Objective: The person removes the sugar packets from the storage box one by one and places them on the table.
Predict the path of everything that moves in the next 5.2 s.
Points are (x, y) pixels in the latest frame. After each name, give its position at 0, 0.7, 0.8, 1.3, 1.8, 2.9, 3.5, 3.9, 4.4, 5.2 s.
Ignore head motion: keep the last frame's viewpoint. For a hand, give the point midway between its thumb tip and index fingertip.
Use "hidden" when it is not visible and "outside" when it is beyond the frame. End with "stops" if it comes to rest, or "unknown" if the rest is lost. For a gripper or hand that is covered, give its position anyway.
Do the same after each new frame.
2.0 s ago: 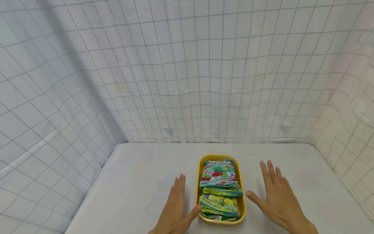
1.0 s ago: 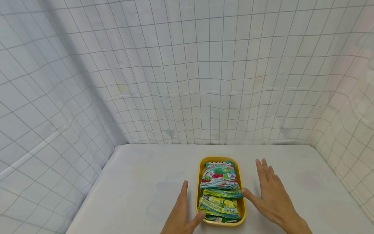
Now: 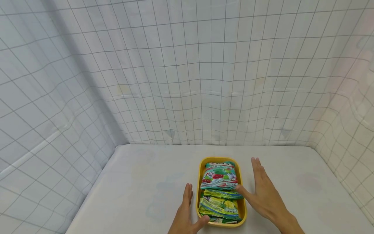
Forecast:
left hand: (192, 193) (195, 196) (195, 197) (197, 199) stops
right hand: (238, 171) (234, 169) (233, 169) (229, 167) (227, 166) (222, 164) (223, 166) stops

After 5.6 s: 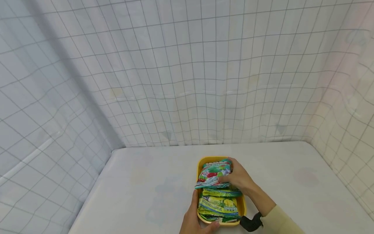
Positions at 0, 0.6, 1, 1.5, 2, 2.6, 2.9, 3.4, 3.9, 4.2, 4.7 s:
teal Fox's mint candy packet: (214, 174) (214, 174) (215, 174) (214, 174) (215, 174) (216, 174) (217, 173) (220, 170) (226, 167) (231, 165) (238, 163)
right hand: (216, 168) (213, 167) (213, 167) (213, 168) (214, 167) (214, 167) (215, 166) (219, 163) (226, 160) (231, 159) (239, 158)

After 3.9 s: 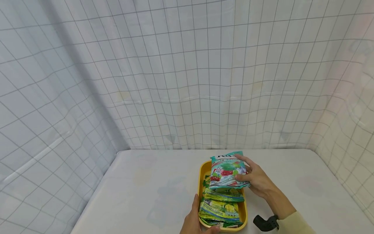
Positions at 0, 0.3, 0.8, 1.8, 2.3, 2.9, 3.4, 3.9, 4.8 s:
teal Fox's mint candy packet: (228, 171) (233, 170) (241, 168) (256, 165) (261, 167) (261, 172) (259, 174) (257, 174) (255, 174)
right hand: (228, 164) (234, 163) (241, 162) (257, 160) (261, 162) (261, 167) (258, 168) stops

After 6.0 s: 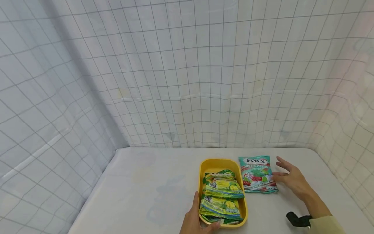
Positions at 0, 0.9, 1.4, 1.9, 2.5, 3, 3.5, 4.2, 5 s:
right hand: (267, 166) (262, 160) (261, 158) (257, 156) (250, 156) (245, 158) (240, 159) (228, 166) (219, 168)

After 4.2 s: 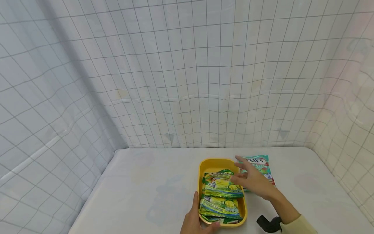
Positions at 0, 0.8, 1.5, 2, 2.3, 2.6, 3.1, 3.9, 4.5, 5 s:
right hand: (227, 165) (218, 168) (217, 167) (218, 170) (218, 174) (218, 175) (219, 174) (219, 175) (216, 178) (215, 179)

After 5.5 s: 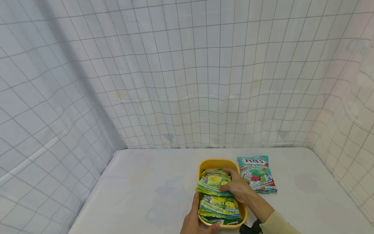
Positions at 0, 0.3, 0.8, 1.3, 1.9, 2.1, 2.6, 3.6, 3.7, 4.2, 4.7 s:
bunch of green-yellow Fox's candy packets: (215, 182) (216, 182) (217, 182) (218, 182) (221, 179) (224, 178) (230, 174) (251, 168) (253, 168) (261, 167) (270, 166)
right hand: (214, 179) (215, 179) (216, 178) (217, 178) (221, 176) (223, 175) (230, 171) (252, 165) (253, 165) (262, 162) (269, 159)

